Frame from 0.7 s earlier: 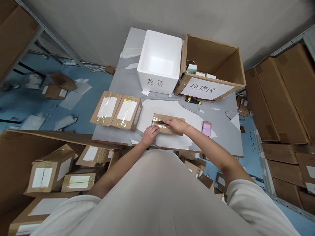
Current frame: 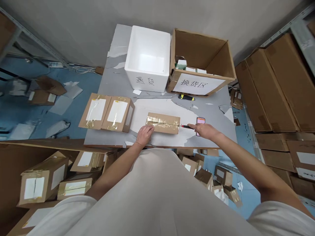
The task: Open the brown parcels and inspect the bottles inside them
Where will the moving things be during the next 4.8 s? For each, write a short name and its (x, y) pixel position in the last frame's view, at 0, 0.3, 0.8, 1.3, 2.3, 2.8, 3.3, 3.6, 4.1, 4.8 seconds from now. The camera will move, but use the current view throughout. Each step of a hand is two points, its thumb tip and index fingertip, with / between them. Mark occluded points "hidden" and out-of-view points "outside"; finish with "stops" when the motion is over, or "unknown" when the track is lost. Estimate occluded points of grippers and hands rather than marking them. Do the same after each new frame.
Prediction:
red and black utility knife: (190, 127) (193, 128) (186, 133) (187, 140) (182, 113) (180, 118) (177, 133) (186, 119) (186, 129) (187, 131)
left hand: (152, 131)/(156, 129) (153, 132)/(155, 128) (157, 135)/(159, 114) (157, 133)/(159, 114) (149, 126)/(147, 124) (155, 130)/(152, 127) (155, 108)/(155, 103) (147, 125)/(145, 125) (153, 127)/(156, 113) (159, 130)/(158, 112)
right hand: (197, 131)/(189, 125) (195, 134)/(194, 124) (187, 137)/(188, 129) (188, 146)/(186, 137) (181, 114)/(181, 113) (179, 120)/(179, 120) (178, 133)/(178, 132) (187, 120)/(185, 119) (186, 132)/(188, 125) (188, 137)/(187, 128)

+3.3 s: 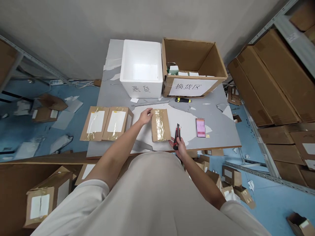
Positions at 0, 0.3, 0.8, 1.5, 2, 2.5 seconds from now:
red and black utility knife: (177, 136) (184, 122) (185, 131) (187, 134) (193, 135) (184, 131)
left hand: (153, 114)/(153, 109) (147, 132)/(144, 131) (153, 133)/(154, 119) (159, 135)/(156, 118) (159, 135)/(155, 118) (155, 141)/(156, 128)
right hand: (178, 136)/(177, 136) (185, 122)/(183, 122) (185, 135)/(187, 127) (188, 140)/(186, 130) (193, 139)/(195, 132) (182, 138)/(186, 130)

